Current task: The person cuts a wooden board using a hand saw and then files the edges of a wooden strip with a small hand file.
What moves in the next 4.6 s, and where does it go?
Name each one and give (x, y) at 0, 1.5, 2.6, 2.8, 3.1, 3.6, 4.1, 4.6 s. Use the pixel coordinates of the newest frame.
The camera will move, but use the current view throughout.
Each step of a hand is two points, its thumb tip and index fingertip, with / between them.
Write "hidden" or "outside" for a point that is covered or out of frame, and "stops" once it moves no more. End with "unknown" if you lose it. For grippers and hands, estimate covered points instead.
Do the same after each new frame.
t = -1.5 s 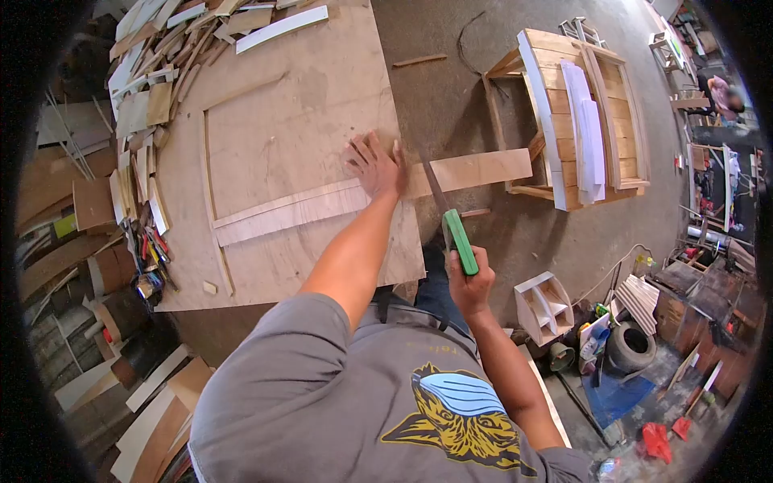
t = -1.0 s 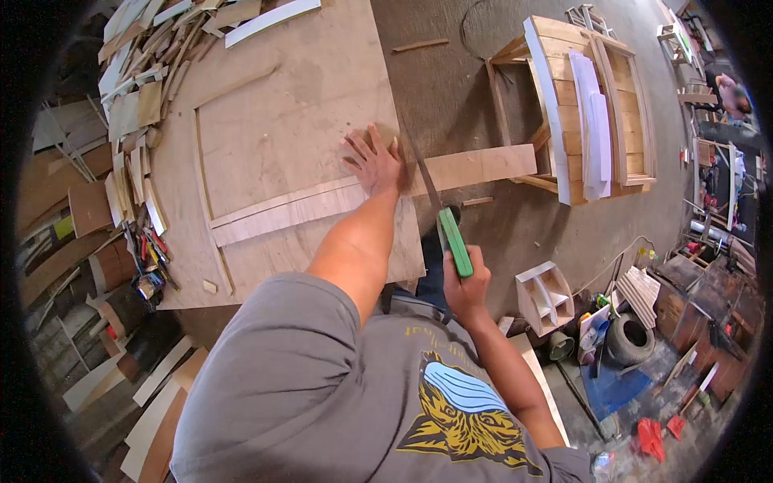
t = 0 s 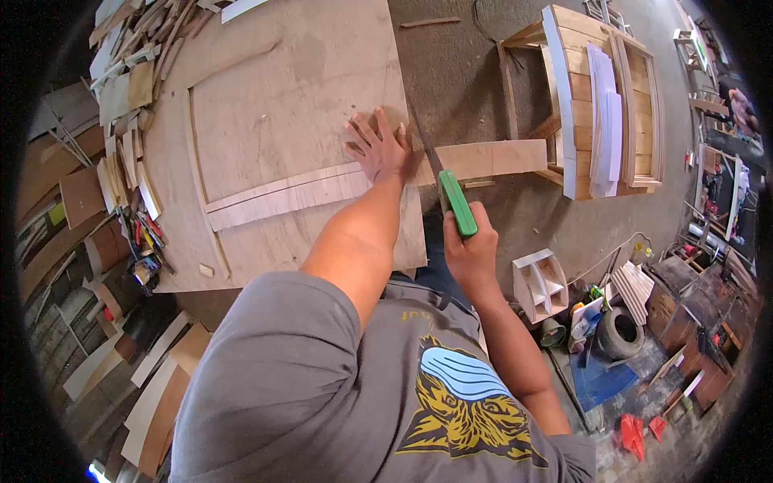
hand saw with green handle: (442, 174) (433, 151) (433, 150) (442, 154) (448, 166) (447, 184) (451, 190) (439, 161)
right hand: (450, 217)/(459, 218) (443, 179)/(452, 177) (446, 169)/(454, 169) (460, 172)/(466, 174) (471, 197)/(477, 200) (466, 226)/(473, 225) (470, 237)/(476, 239) (452, 189)/(459, 188)

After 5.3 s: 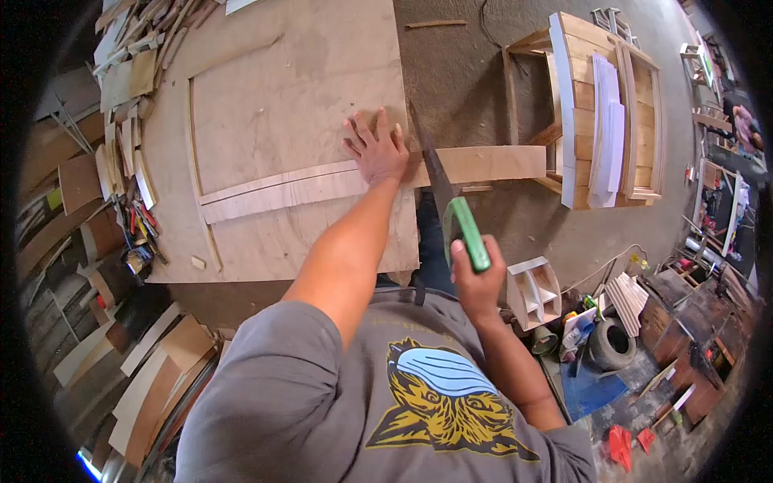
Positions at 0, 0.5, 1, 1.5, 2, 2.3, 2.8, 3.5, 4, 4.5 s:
hand saw with green handle: (446, 199) (460, 181) (515, 113) (449, 94) (522, 104) (546, 102) (491, 96) (244, 275) (185, 276) (166, 183)
wide plywood board: (368, 180) (396, 159) (399, 156) (393, 165) (394, 168) (400, 173) (319, 253) (258, 375) (226, 375) (160, 311)
narrow wooden strip: (310, 171) (313, 167) (309, 185) (309, 191) (294, 185) (288, 196) (273, 311) (286, 378) (271, 380) (208, 366)
left hand: (397, 130)/(380, 110) (405, 162)/(399, 140) (415, 154)/(403, 142) (411, 152)/(404, 139) (423, 163)/(401, 152) (422, 171)/(400, 166) (329, 259)/(309, 267) (267, 399)/(271, 402) (233, 395)/(238, 397) (169, 346)/(166, 346)
right hand: (456, 244)/(462, 250) (480, 239)/(489, 238) (524, 173)/(532, 169) (465, 127)/(465, 121) (528, 129)/(536, 131) (566, 135)/(567, 141) (510, 180)/(519, 181) (262, 356)/(264, 346) (199, 350)/(197, 335) (160, 256)/(155, 242)

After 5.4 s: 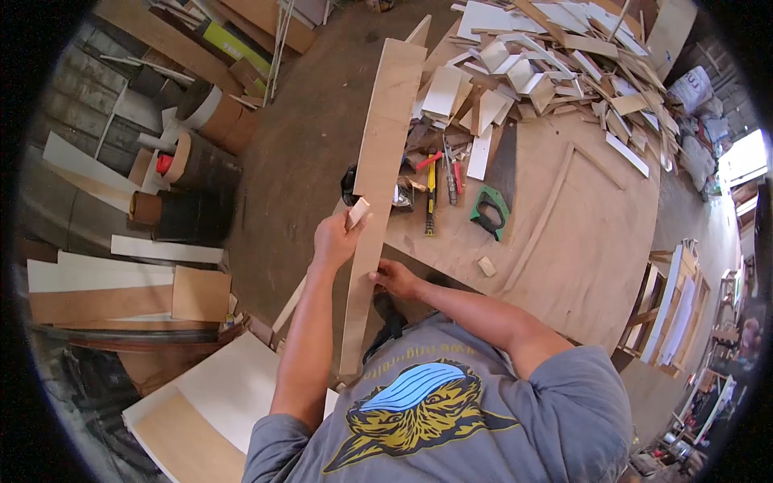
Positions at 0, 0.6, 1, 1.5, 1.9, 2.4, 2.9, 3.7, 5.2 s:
wide plywood board: (376, 199) (464, 158) (484, 125) (470, 138) stops
narrow wooden strip: (304, 285) (303, 206) (312, 185) (323, 179) (319, 220) (327, 286) (398, 306) (441, 396) (313, 352)
small dark hand file: hidden hidden hidden hidden (399, 125) (373, 233) (548, 354) (547, 431) (427, 395)
left hand: (364, 216)/(353, 218) (310, 205)/(305, 208) (320, 181)/(317, 188) (332, 178)/(328, 180) (337, 195)/(336, 194) (362, 271)/(379, 260) (349, 319)/(338, 284) (440, 411)/(459, 397) (320, 353)/(339, 352)
right hand: (369, 275)/(364, 268) (457, 158)/(455, 155) (482, 116)/(487, 118) (412, 125)/(409, 118) (401, 133)/(404, 131) (364, 241)/(372, 239) (540, 344)/(528, 348) (543, 429)/(533, 428) (421, 401)/(433, 391)

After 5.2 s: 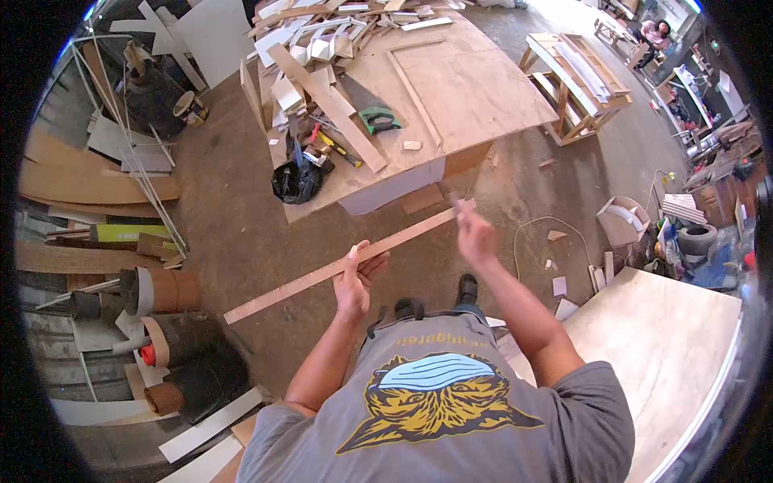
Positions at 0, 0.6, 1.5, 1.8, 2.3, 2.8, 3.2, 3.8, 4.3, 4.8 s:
narrow wooden strip: (348, 262) (353, 260) (355, 263) (356, 262) (359, 257) (375, 243) (396, 223) (422, 207) (435, 203) (429, 196)
small dark hand file: (459, 206) (485, 225) (404, 229) (400, 230) (378, 243) (440, 202) (468, 189) (519, 180) (518, 177) (547, 165)
left hand: (351, 249)/(367, 243) (339, 254)/(356, 248) (358, 249)/(371, 237) (359, 250)/(370, 236) (365, 245)/(372, 232) (384, 227)/(392, 215) (404, 211)/(411, 203) (420, 199)/(429, 195) (424, 196)/(434, 194) (409, 192)/(421, 190)
right hand: (462, 215)/(458, 200) (488, 228)/(491, 216) (413, 243)/(406, 222) (410, 247)/(401, 226) (391, 256)/(380, 236) (446, 212)/(442, 195) (476, 200)/(471, 183) (521, 186)/(522, 169) (528, 184)/(527, 167) (546, 175)/(548, 159)

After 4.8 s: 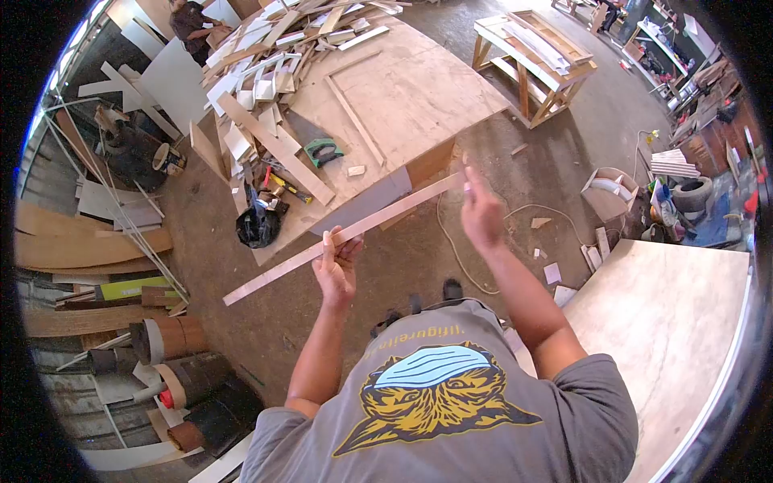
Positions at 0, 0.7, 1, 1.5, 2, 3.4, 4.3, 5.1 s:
narrow wooden strip: (345, 234) (307, 228) (308, 185) (315, 180) (359, 195) (395, 214) (400, 224) (388, 242)
small dark hand file: (467, 173) (387, 208) (375, 224) (361, 203) (346, 235) (408, 197) (426, 186) (433, 175)
left hand: (324, 236)/(338, 230) (340, 223)/(353, 221) (329, 202)/(342, 206) (320, 213)/(335, 217) (339, 247)/(353, 264) (354, 277)/(360, 296) (352, 291)/(355, 309) (344, 299)/(346, 315)
right hand: (468, 184)/(468, 166) (397, 221)/(394, 206) (381, 232)/(381, 226) (368, 210)/(364, 197) (372, 238)/(351, 231) (429, 200)/(411, 188) (437, 202)/(422, 184) (442, 178)/(438, 160)

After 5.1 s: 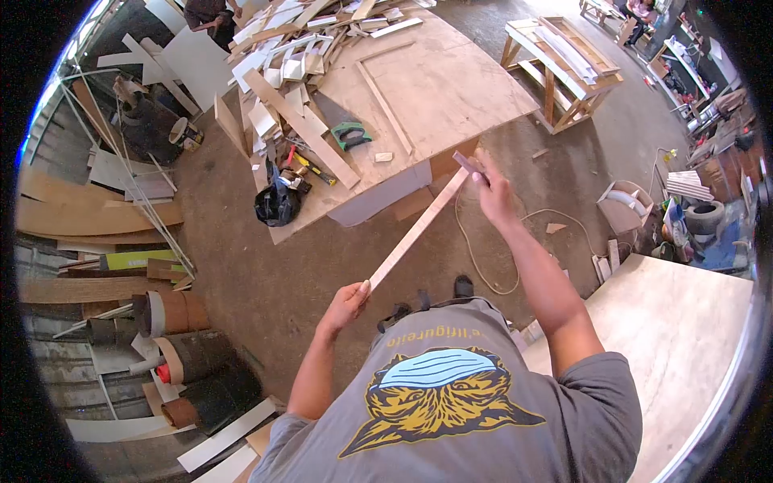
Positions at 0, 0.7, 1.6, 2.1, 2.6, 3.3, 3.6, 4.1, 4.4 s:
narrow wooden strip: (417, 229) (380, 253) (382, 257) stops
small dark hand file: (469, 167) (403, 192) (393, 233) (423, 184) (397, 204) (388, 240) stops
left hand: (367, 284)/(367, 301) (376, 251)/(380, 275) (378, 250)/(379, 278) (379, 257)/(378, 284) (378, 247)/(385, 265) (378, 250)/(378, 272) (376, 255)/(377, 278) stops
right hand: (477, 171)/(475, 152) (412, 201)/(406, 187) (416, 235)/(399, 228) (433, 194)/(426, 184) (406, 215)/(394, 206) (403, 239)/(393, 228) stops

